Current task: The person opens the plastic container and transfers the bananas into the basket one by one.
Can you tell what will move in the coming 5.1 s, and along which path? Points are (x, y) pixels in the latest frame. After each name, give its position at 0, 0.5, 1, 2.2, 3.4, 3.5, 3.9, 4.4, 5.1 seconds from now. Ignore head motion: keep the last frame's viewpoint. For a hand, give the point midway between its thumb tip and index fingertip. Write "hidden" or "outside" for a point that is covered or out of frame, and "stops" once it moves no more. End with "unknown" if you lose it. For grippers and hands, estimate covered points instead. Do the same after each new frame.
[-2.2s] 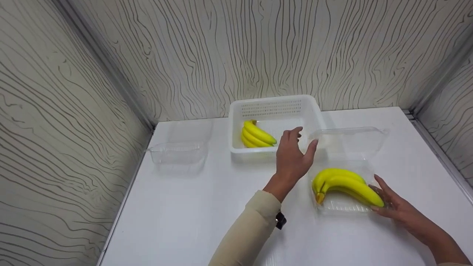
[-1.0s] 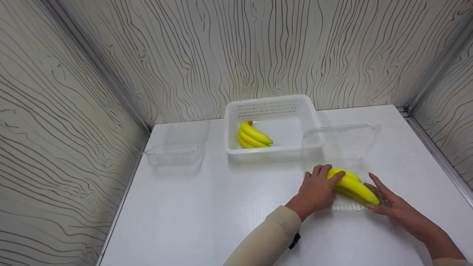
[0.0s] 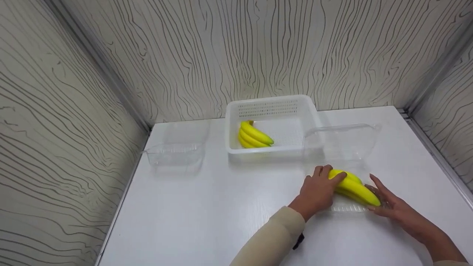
bunch of yellow bananas: (347, 185) (348, 186) (348, 186) (347, 185) (350, 179) (350, 177) (349, 170) (340, 169) (317, 173)
left hand: (344, 190) (344, 192) (344, 193) (343, 192) (341, 187) (341, 185) (342, 177) (333, 179) (314, 184)

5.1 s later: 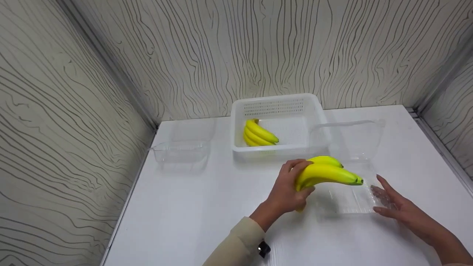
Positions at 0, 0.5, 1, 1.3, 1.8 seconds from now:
bunch of yellow bananas: (322, 171) (287, 161) (278, 150) (275, 138) (278, 123)
left hand: (319, 182) (287, 172) (279, 164) (278, 153) (281, 139)

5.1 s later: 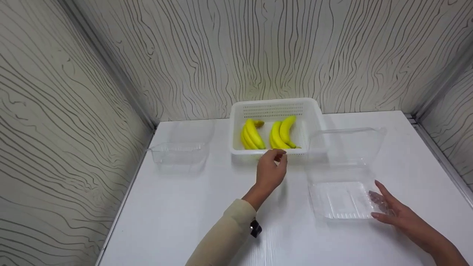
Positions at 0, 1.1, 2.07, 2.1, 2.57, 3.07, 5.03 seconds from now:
clear plastic clamshell container: (346, 179) (350, 179) (366, 177) (366, 177) (366, 179) (366, 170) (365, 146)
left hand: (291, 161) (322, 193) (338, 182) (339, 182) (344, 184) (345, 190) (331, 191)
right hand: (379, 202) (382, 201) (401, 202) (401, 202) (405, 199) (411, 195) unknown

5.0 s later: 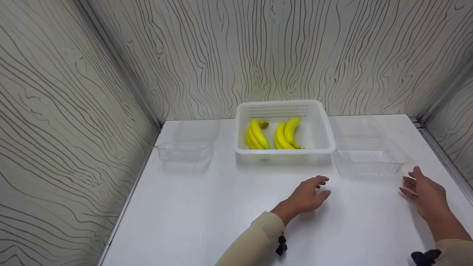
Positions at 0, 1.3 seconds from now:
left hand: (335, 192) (270, 195)

